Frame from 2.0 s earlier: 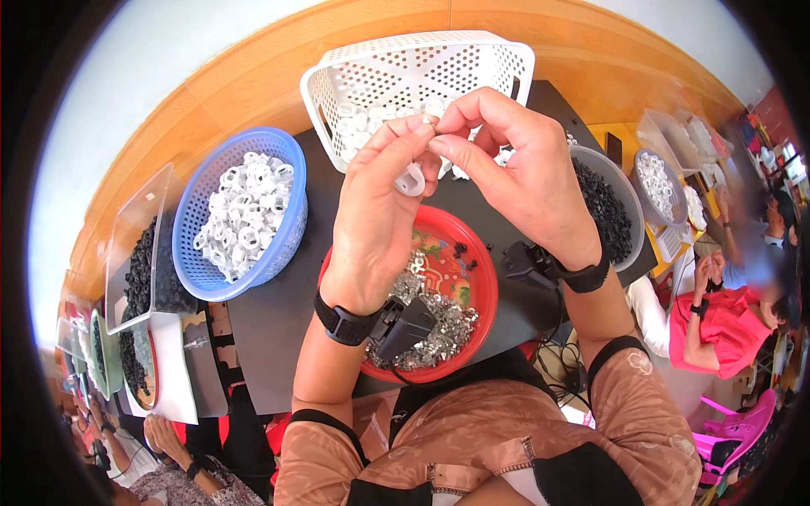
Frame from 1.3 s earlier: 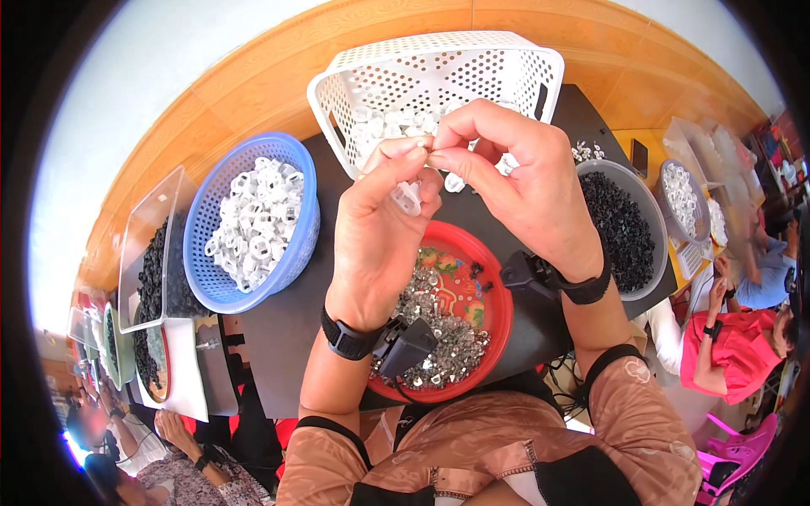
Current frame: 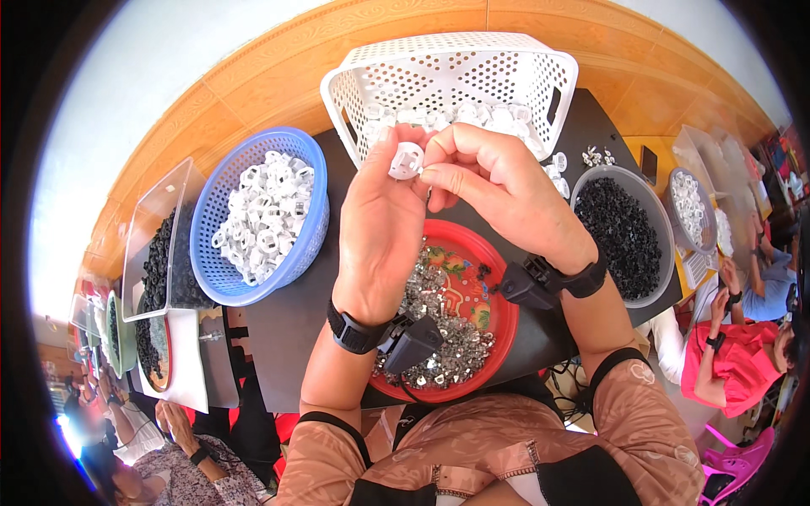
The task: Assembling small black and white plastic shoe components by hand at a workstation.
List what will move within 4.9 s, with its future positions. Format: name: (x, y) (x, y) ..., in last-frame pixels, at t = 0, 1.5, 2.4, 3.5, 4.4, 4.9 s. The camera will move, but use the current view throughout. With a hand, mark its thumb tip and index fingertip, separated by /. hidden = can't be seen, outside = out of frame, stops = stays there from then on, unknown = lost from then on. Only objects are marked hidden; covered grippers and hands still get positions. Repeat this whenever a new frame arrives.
white round plastic cap: (406, 161) (428, 147) (432, 152) (422, 172) (441, 160) (428, 145)
small metal clip: (420, 171) hidden (428, 150) hidden (441, 161) (428, 148)
left hand: (381, 133)/(412, 124) (404, 138)/(431, 122) (406, 134)/(437, 122) (414, 146)/(446, 136) (413, 138)/(442, 125) (397, 134)/(424, 117)
right hand: (432, 174)/(433, 180) (451, 161)/(447, 153) (451, 155)/(450, 146) (439, 174)/(445, 166) (453, 155)/(450, 147) (486, 148)/(488, 142)

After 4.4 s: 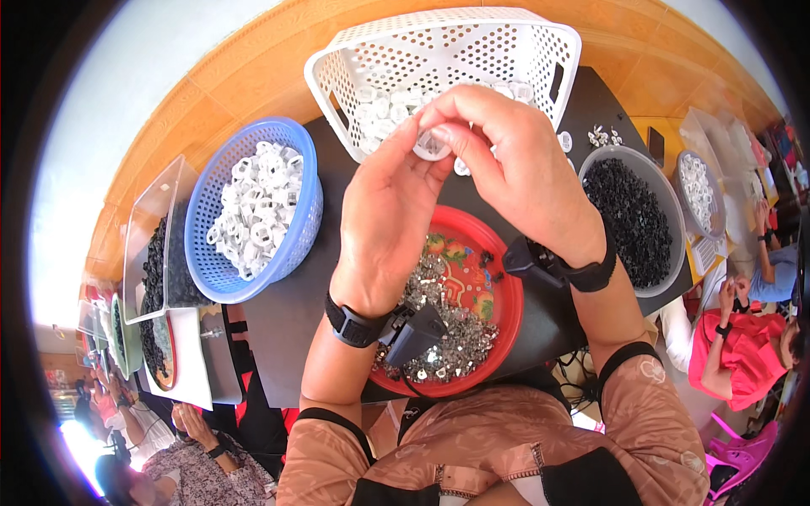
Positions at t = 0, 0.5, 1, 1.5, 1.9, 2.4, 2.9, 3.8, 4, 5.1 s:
white round plastic cap: (432, 143) (416, 127) (428, 132) (409, 201) (427, 292) (432, 312) (431, 319) (441, 327) (441, 331) (451, 337)
small metal clip: (432, 144) (416, 130) (426, 135) (410, 203) (427, 293) (432, 316) (431, 320) (442, 329) (445, 331) (454, 340)
left hand: (400, 121)/(431, 105) (380, 116)/(410, 96) (389, 128)/(423, 92) (368, 206)/(404, 149) (399, 295)/(424, 253) (411, 317)/(433, 270) (411, 322)/(430, 279) (424, 330)/(432, 286) (421, 332)/(432, 286) (441, 345)/(449, 303)
right hand: (444, 136)/(440, 128) (480, 127)/(482, 121) (531, 214)/(535, 205) (523, 254)/(524, 245) (476, 313)/(475, 302) (464, 330)/(458, 320) (455, 331)/(454, 323) (463, 346)/(466, 338) (468, 340)/(472, 330) (468, 348)/(470, 336)

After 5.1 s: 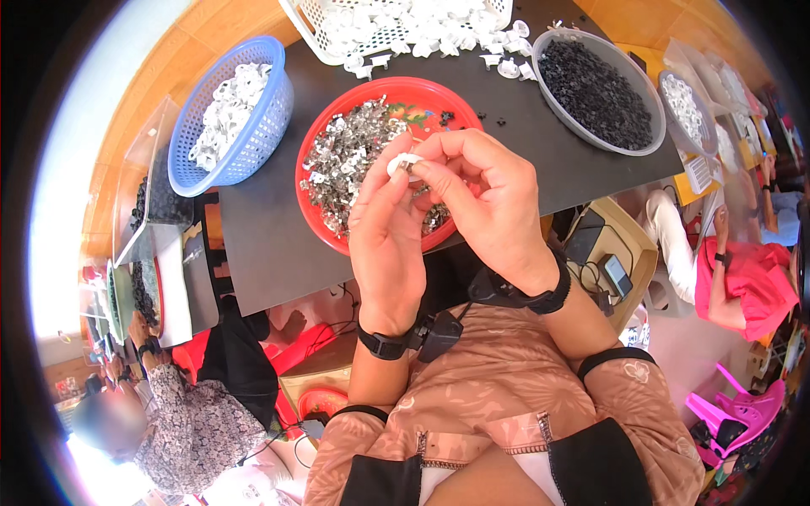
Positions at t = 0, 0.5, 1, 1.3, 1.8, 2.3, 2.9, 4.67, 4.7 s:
white round plastic cap: (405, 164) (458, 155) (484, 156) (481, 155) (486, 181) (464, 191) (437, 192) (354, 79) (353, 80)
small metal clip: (409, 167) (460, 156) hidden hidden hidden (464, 191) (438, 193) hidden hidden
left hand: (395, 171)/(405, 140) (379, 227)/(360, 168) outside outside (415, 267)/(416, 230) (452, 202)/(454, 163) (410, 187)/(425, 160) (340, 59)/(354, 49) (338, 60)/(353, 50)
right hand: (423, 170)/(424, 156) (473, 159)/(472, 148) (495, 157)/(493, 151) (492, 157)/(492, 151) (501, 181)/(493, 172) (485, 183)/(470, 168) (499, 122)/(505, 112) (358, 55)/(329, 38) (358, 55)/(330, 38)

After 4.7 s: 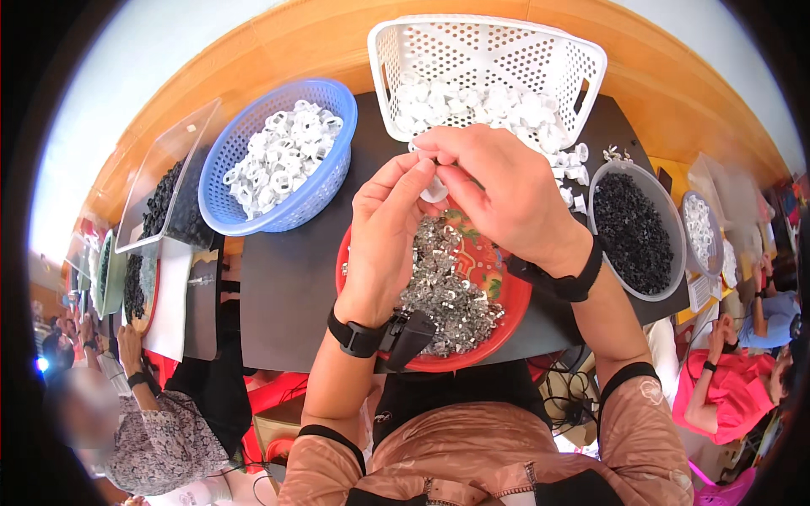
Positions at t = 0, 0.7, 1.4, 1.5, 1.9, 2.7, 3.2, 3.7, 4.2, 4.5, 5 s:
white round plastic cap: (433, 188) (443, 196) (453, 183) (455, 184) (454, 183) (452, 179) (458, 179) (460, 177) hidden hidden hidden
left hand: (425, 161)/(440, 154) (438, 170)/(454, 169) (435, 175)/(453, 159) (437, 176)/(455, 160) (441, 183)/(450, 164) (447, 185)/(452, 167) (455, 186)/(460, 170) (457, 182)/(462, 167) (303, 100)/(374, 95) (376, 163)/(394, 154) (378, 175)/(394, 168)
right hand: (451, 170)/(434, 145) (467, 183)/(473, 173) (473, 190)/(479, 185) (472, 190)/(480, 185) (471, 195)/(478, 189) (463, 197)/(468, 192) (468, 193)/(466, 193) (473, 188)/(468, 189) (511, 133)/(500, 141) (503, 141)/(497, 147) (428, 160)/(426, 144)

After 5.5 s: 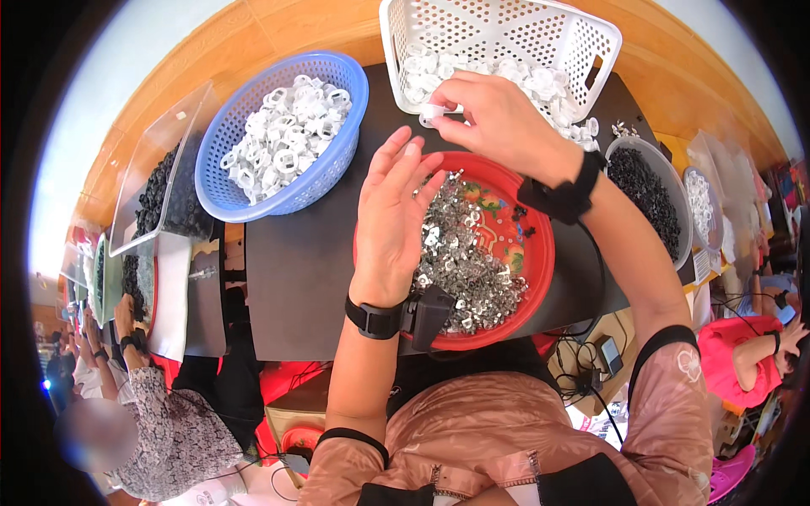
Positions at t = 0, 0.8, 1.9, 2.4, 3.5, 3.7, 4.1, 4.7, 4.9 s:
white round plastic cap: (432, 115) (450, 147) (448, 147) (452, 153) (452, 188) (449, 189) (446, 191) (442, 191) (436, 190)
small metal clip: hidden hidden hidden (495, 215) (485, 179) (487, 178) (486, 186) (485, 181) (483, 176)
left hand: (409, 147)/(416, 131) (428, 156)/(439, 122) (425, 157)/(433, 122) (428, 160)/(440, 127) (472, 174)/(476, 175) (471, 175)/(477, 175) (479, 183)/(479, 178) (474, 176)/(477, 179) (471, 177)/(472, 180)
right hand: (446, 125)/(448, 115) (517, 177)/(516, 166) (505, 255)/(510, 245) (513, 218)/(509, 212) (503, 182)/(493, 185) (504, 179)/(494, 182) (501, 184)/(494, 186) (501, 179)/(496, 180) (501, 175)/(496, 177)

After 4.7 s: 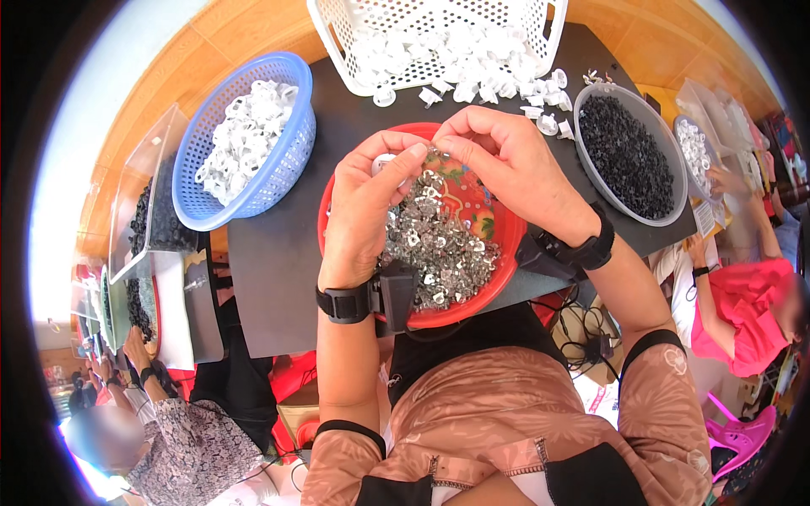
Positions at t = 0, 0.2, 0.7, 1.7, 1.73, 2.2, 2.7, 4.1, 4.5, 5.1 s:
small metal clip: (432, 148) (430, 143) (426, 141) (437, 139) (443, 137) (477, 159) (468, 155) hidden hidden hidden
left hand: (418, 145)/(425, 148) (416, 146)/(420, 149) (418, 145)/(423, 146) (409, 139)/(416, 143) (407, 138)/(415, 142) stops
right hand: (447, 143)/(445, 145) (446, 139)/(445, 143) (442, 138)/(441, 138) (454, 136)/(454, 139) (459, 135)/(458, 139) (490, 156)/(491, 155) (479, 153)/(481, 147) (440, 221)/(442, 207) (439, 216)/(440, 206) (448, 184)/(446, 173)

